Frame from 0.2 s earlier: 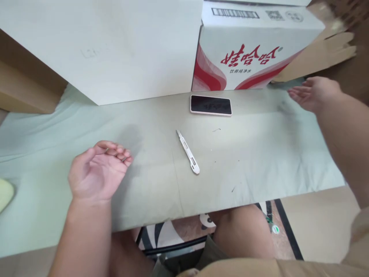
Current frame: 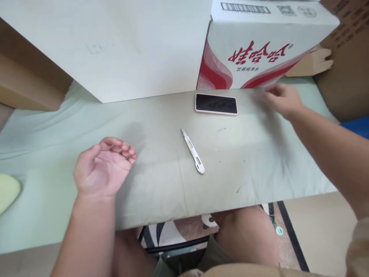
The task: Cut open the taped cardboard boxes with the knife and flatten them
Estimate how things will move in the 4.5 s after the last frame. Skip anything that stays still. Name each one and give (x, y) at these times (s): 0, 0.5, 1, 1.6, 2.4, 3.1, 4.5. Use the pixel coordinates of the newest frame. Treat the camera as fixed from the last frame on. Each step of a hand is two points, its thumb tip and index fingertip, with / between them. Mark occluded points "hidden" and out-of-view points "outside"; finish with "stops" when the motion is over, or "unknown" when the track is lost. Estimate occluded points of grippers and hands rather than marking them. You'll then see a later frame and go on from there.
small brown cardboard box with tabbed flaps: (29, 77) (29, 77) (29, 77) (29, 77) (32, 109) (119, 166) (152, 172)
left hand: (105, 142)/(116, 146) (73, 151)/(96, 153) (2, 170)/(55, 163) outside/(5, 183) outside unknown
right hand: (261, 96)/(261, 93) (214, 117)/(212, 97) (212, 110)/(210, 91) outside (10, 154)/(6, 163) (169, 182)/(166, 182) (159, 254)/(145, 198)

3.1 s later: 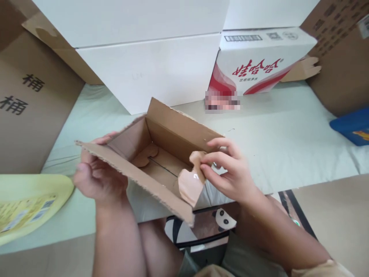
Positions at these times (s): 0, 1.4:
small brown cardboard box with tabbed flaps: (153, 162) (177, 168)
right hand: (203, 164)/(204, 163) (204, 212)/(192, 172)

